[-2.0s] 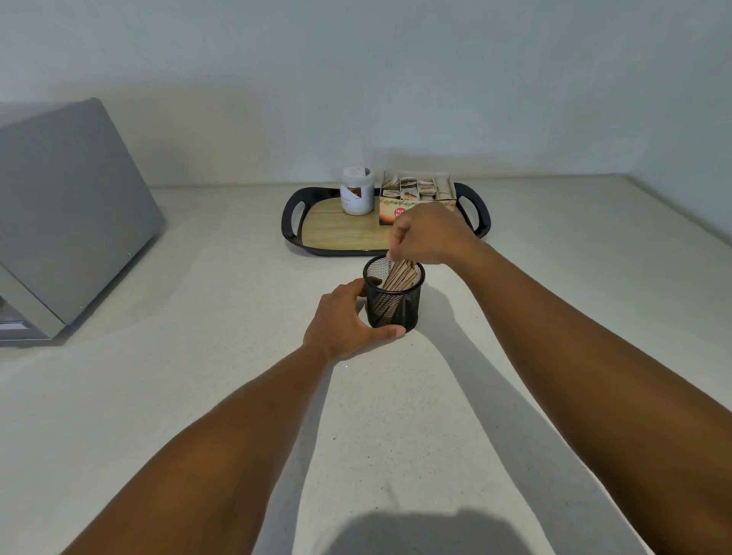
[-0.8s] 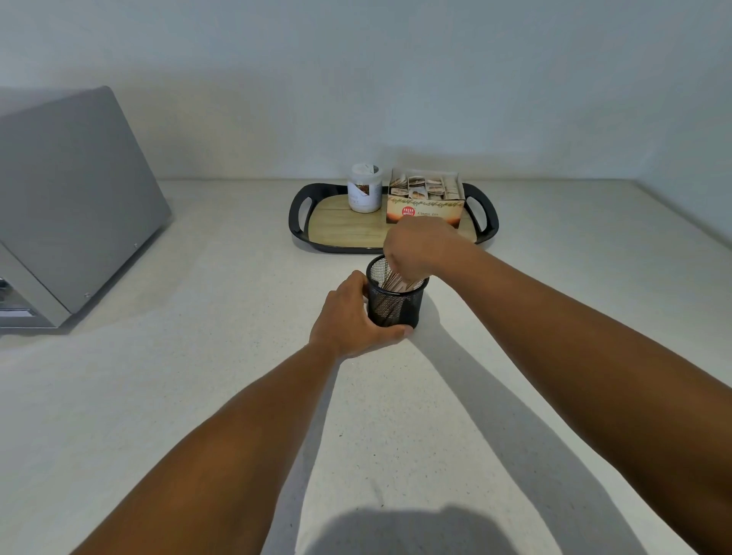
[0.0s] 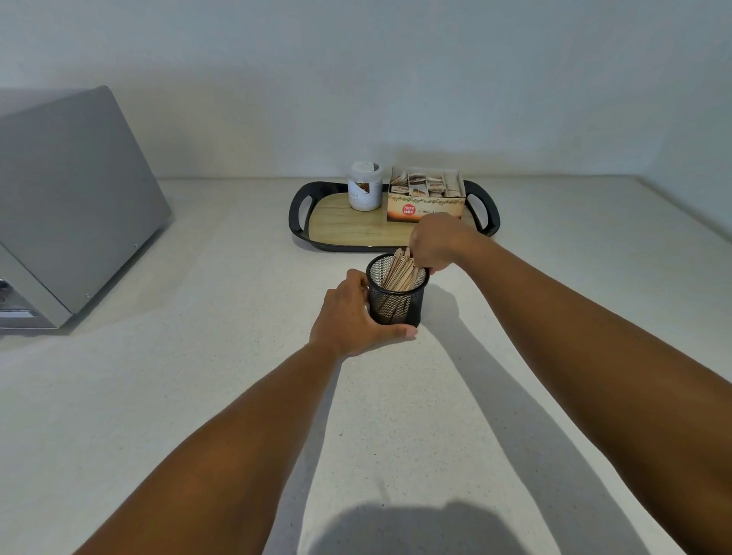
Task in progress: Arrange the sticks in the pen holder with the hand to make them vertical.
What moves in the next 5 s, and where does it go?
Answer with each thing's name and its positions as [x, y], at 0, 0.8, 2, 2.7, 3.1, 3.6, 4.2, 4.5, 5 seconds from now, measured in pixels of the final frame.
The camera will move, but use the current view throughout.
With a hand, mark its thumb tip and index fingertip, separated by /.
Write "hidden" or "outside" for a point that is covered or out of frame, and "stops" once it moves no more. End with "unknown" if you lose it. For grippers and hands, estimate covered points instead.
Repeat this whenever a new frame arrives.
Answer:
left hand: [417, 324]/[371, 280] [421, 323]/[386, 276] stops
right hand: [419, 258]/[423, 260] [389, 247]/[381, 243] [416, 283]/[416, 241] [415, 259]/[413, 243] [387, 272]/[401, 269] [395, 277]/[399, 252] [402, 250]/[401, 244] [404, 265]/[401, 247] [406, 255]/[404, 237]

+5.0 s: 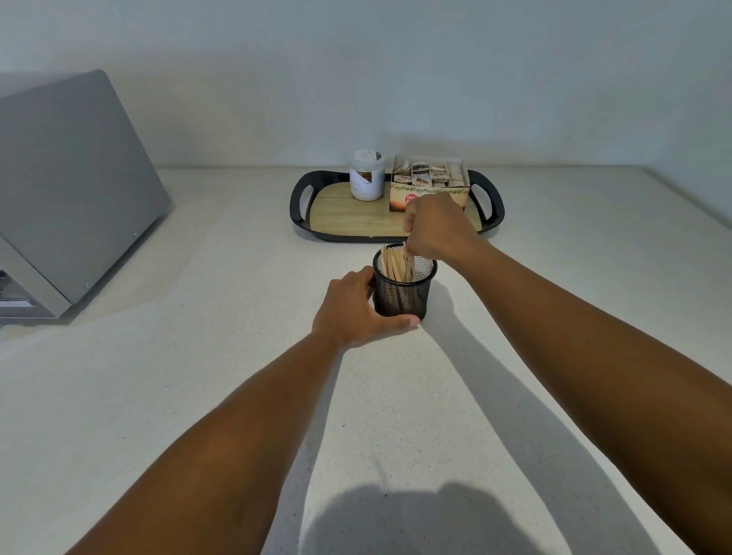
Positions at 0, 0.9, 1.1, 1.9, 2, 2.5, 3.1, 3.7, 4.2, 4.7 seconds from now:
right hand: [409, 245]/[408, 227] [399, 268]/[407, 252] [399, 253]/[409, 245] [416, 239]/[413, 233] [408, 240]/[406, 234] [410, 250]/[418, 235] [415, 248]/[413, 235] [410, 256]/[413, 257] [391, 259]/[397, 249] [404, 242]/[399, 234]

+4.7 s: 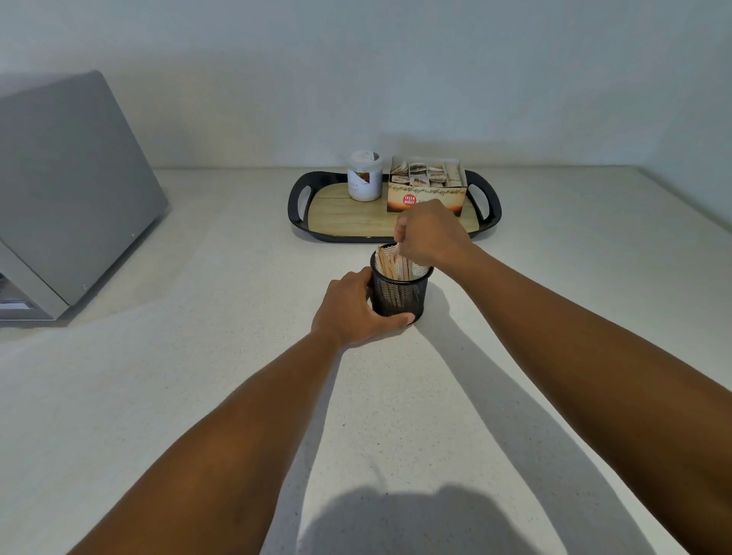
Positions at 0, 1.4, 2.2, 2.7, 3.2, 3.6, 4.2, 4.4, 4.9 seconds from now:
right hand: [403, 241]/[398, 233] [419, 252]/[403, 247] [418, 261]/[416, 250] [408, 253]/[409, 241] [424, 234]/[419, 226] [404, 251]/[398, 236] [403, 254]/[406, 243] [403, 248]/[404, 236] [391, 244]/[388, 237]

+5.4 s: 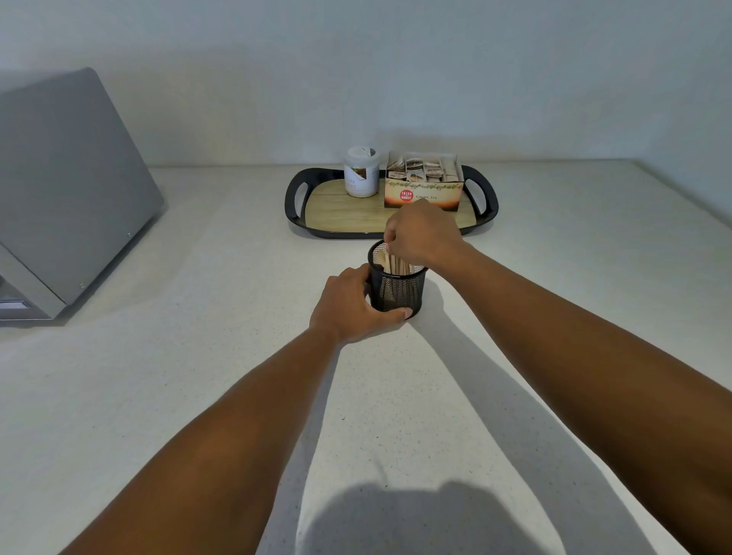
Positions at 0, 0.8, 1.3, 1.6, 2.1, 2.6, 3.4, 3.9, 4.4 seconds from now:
right hand: [392, 238]/[389, 238] [378, 253]/[388, 244] [389, 246]/[394, 247] [389, 249]/[394, 249] [390, 242]/[383, 240] [394, 260]/[392, 248] [408, 245]/[406, 234] [389, 255]/[391, 244] [399, 252]/[401, 238]

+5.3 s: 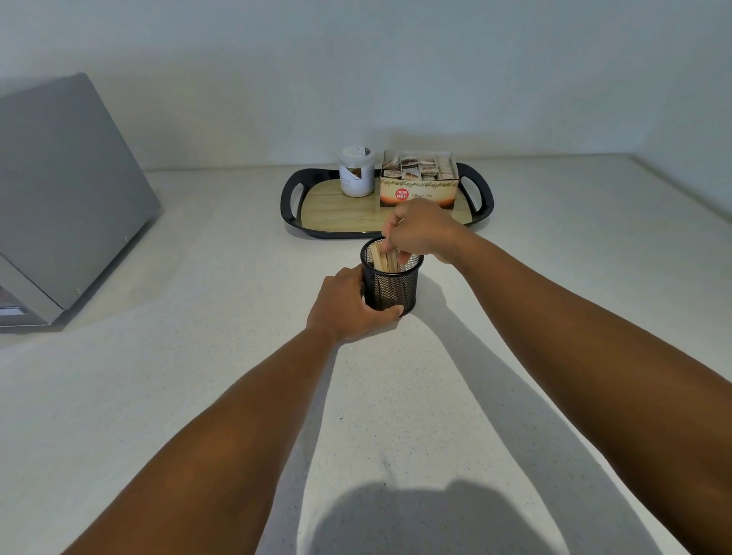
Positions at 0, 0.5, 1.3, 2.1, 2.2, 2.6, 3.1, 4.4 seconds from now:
right hand: [383, 249]/[384, 238] [375, 249]/[391, 225] [397, 234]/[394, 235] [396, 235]/[392, 225] [390, 239]/[385, 229] [377, 268]/[368, 263] [379, 240]/[379, 226] [378, 250]/[371, 235]

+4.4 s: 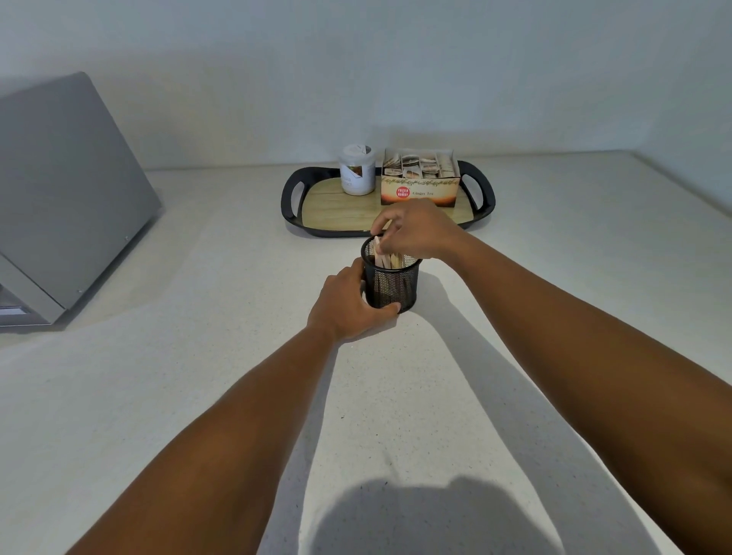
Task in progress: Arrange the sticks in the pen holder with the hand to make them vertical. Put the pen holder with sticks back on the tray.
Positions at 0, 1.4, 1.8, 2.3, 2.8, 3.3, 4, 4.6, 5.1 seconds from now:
black mesh pen holder: [391, 275] [391, 274] [390, 274] [392, 274] [392, 274] [391, 274] [392, 274] [391, 274] [382, 233]
bunch of wooden sticks: [390, 260] [389, 255] [388, 256] [389, 255] [389, 255] [389, 256] [390, 256] [389, 255] [383, 217]
left hand: [403, 303]/[380, 263] [405, 302]/[379, 257] [405, 303]/[380, 258] [404, 303]/[378, 259] [404, 303]/[379, 262] [405, 302]/[379, 261] [404, 302]/[381, 260] [402, 303]/[381, 261] [396, 283]/[363, 257]
right hand: [379, 249]/[372, 233] [398, 244]/[397, 226] [396, 234]/[391, 233] [402, 232]/[397, 232] [398, 223]/[393, 220] [391, 243]/[387, 229] [368, 228]/[390, 217] [384, 288]/[398, 240] [361, 241]/[395, 202]

